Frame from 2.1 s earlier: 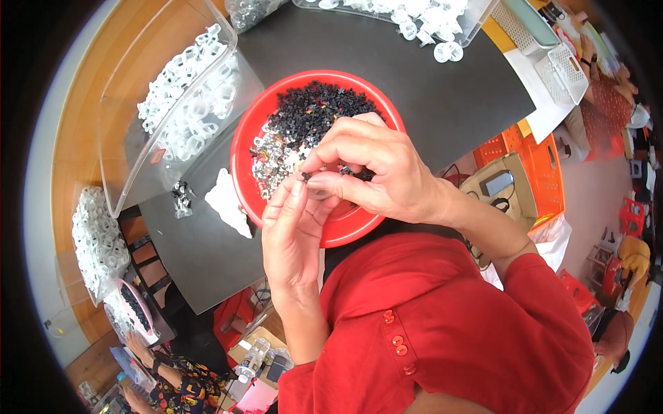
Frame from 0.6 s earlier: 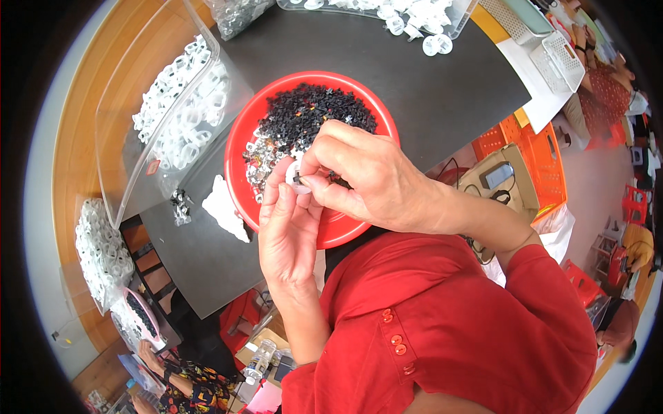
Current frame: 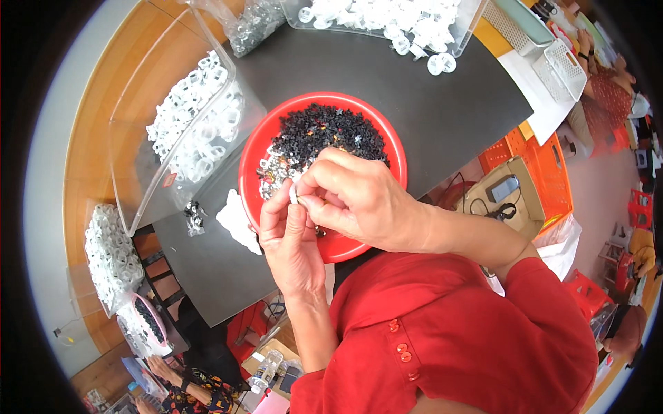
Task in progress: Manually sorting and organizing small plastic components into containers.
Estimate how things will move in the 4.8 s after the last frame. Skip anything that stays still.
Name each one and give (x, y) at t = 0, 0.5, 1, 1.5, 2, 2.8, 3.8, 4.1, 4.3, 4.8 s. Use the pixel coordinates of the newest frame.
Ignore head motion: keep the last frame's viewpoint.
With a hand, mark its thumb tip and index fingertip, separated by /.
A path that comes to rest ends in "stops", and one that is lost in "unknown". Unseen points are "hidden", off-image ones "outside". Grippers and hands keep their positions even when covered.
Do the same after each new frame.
white round plastic disc: (294, 194) (217, 158) hidden hidden hidden hidden hidden hidden hidden hidden
white round plastic disc: (417, 51) (417, 51) (378, 98) (330, 162) (310, 192) (259, 213) (293, 211) (311, 211) (309, 213) (320, 209)
small metal clip: hidden hidden hidden hidden hidden hidden (285, 193) (301, 198) (305, 195) (299, 187)
left hand: (295, 206)/(282, 183) (206, 165)/(197, 139) (237, 160)/(251, 135) (320, 176)/(318, 147) (294, 203)/(284, 170) (244, 225)/(241, 200) (277, 214)/(278, 196) (295, 209)/(298, 202) (299, 210)/(297, 204) (304, 205)/(303, 194)
right hand: (310, 201)/(314, 191) (368, 129)/(368, 119) (411, 63)/(419, 56) (363, 163)/(347, 156) (331, 195)/(300, 173) (312, 210)/(306, 203) (296, 189)/(292, 184) (305, 198)/(301, 194) (316, 194)/(314, 186) (310, 185)/(316, 184)

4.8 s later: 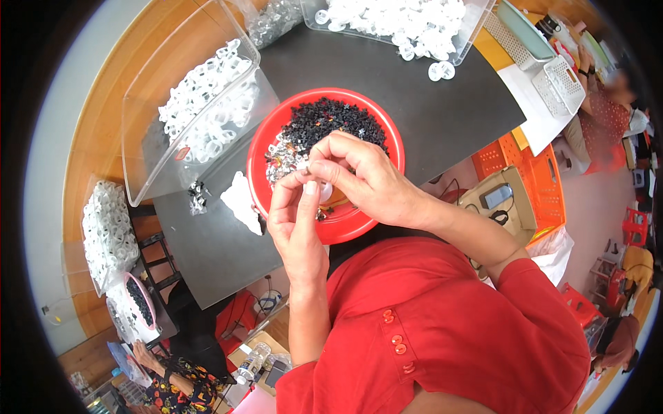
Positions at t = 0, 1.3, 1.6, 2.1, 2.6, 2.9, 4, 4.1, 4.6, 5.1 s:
white round plastic disc: (322, 191) (306, 171) (306, 172) (302, 175) (266, 188) (270, 191) (294, 198) (295, 201) (293, 213) (315, 198)
small black plastic piece: hidden hidden hidden hidden hidden hidden (309, 176) (309, 177) (310, 200) (318, 205)
left hand: (308, 186)/(308, 176) (308, 186)/(294, 159) (302, 183)/(291, 158) (296, 183)/(286, 161) (260, 195)/(251, 170) (265, 193)/(259, 171) (308, 186)/(300, 176) (308, 188)/(301, 178) (304, 204)/(302, 195) (305, 206)/(301, 175)
right hand: (316, 167)/(321, 168) (326, 186)/(320, 175) (322, 169)/(318, 164) (315, 166)/(311, 166) (332, 154)/(332, 149) (324, 168)/(325, 163) (316, 172)/(313, 177) (317, 174)/(313, 179) (326, 200)/(328, 191) (333, 206)/(338, 198)

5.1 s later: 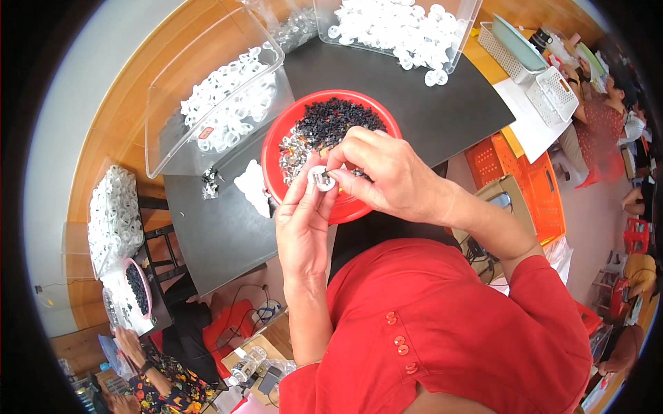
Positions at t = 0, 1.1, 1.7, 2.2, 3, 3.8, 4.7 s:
white round plastic disc: (322, 178) (323, 184) (323, 176) (215, 74) hidden hidden hidden
left hand: (313, 182)/(311, 159) (316, 188)/(309, 170) (311, 176)/(307, 158) (211, 80)/(201, 66) (210, 236)/(208, 237) (202, 241)/(199, 243) (222, 238)/(214, 241)
right hand: (339, 177)/(344, 170) (342, 185)/(344, 182) (347, 178)/(352, 180) (417, 164)/(414, 159) (487, 70)/(483, 72) (476, 77)/(479, 77) (480, 85)/(480, 82)

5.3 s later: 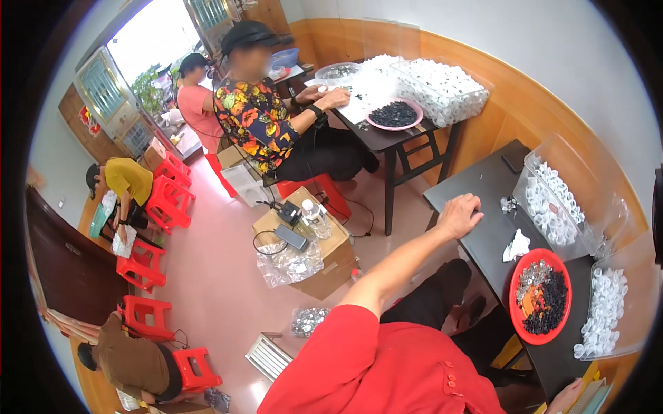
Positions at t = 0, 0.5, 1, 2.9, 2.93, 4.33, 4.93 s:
left hand: (481, 215)/(476, 208) (479, 216)/(474, 209) (480, 216)/(474, 209) (391, 323)/(391, 321) (392, 321)/(392, 320) (398, 278)/(397, 279) (514, 308)/(523, 303)
right hand: (578, 379)/(578, 379) (580, 376)/(579, 379) (581, 378)/(578, 381) (576, 380)/(580, 378) (576, 382)/(579, 380) (583, 377)/(583, 377) (575, 339)/(575, 337)

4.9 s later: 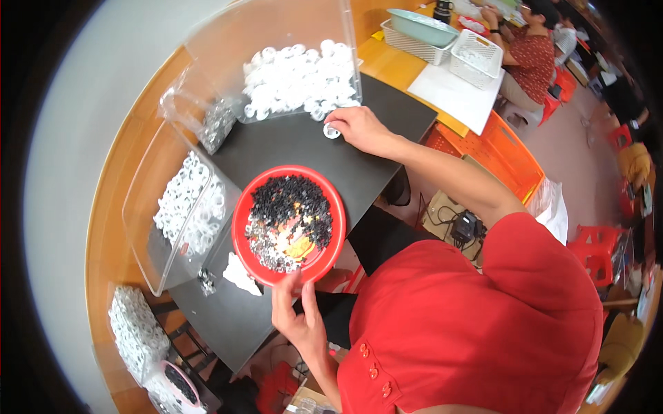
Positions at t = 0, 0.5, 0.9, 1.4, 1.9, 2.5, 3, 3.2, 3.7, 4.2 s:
white round plastic disc: (331, 130) (303, 228) (270, 264) (272, 270) (278, 267) (279, 275) (287, 277) (290, 276) stops
small metal clip: hidden hidden hidden hidden (264, 253) (268, 264) (279, 260) (284, 258) (289, 252) (278, 254)
left hand: (305, 283)/(297, 272) (295, 234)/(292, 218) (273, 269)/(256, 256) (274, 276)/(260, 263) (270, 271)/(265, 259) (265, 271)/(267, 266) (281, 266)/(287, 265) (290, 262)/(288, 261) (293, 259)/(292, 262) (277, 264)/(281, 260)
right hand: (334, 125)/(330, 122) (299, 215)/(294, 216) (293, 201)/(288, 199) (290, 224)/(289, 219) (269, 247)/(268, 246) (274, 255)/(272, 251) (280, 253)/(287, 245) (286, 258)/(295, 251) (294, 253)/(297, 247) (284, 253)/(288, 249)

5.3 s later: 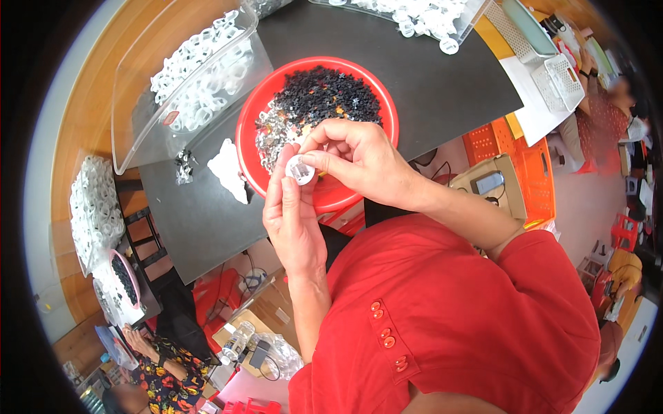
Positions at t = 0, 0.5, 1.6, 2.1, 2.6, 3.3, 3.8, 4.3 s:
white round plastic disc: (300, 170) (301, 169) (275, 186) (278, 184) (313, 161) (309, 168) (310, 174) (294, 179)
small metal clip: (301, 169) (304, 169) (278, 185) (280, 183) hidden hidden hidden hidden
small black plastic piece: hidden hidden hidden hidden (307, 148) (304, 153) (307, 160) (304, 167)
left hand: (287, 176)/(284, 150) (296, 175)/(285, 146) (269, 189)/(261, 163) (272, 185)/(267, 162) (301, 157)/(303, 145) (297, 159)/(299, 153) (298, 162)/(304, 157) (299, 171)/(301, 162)
right hand: (311, 160)/(308, 155) (313, 158)/(310, 158) (324, 140)/(322, 134) (341, 118)/(339, 116) (311, 138)/(302, 144) (317, 158)/(317, 150) (322, 163)/(321, 152) (321, 165)/(319, 158)

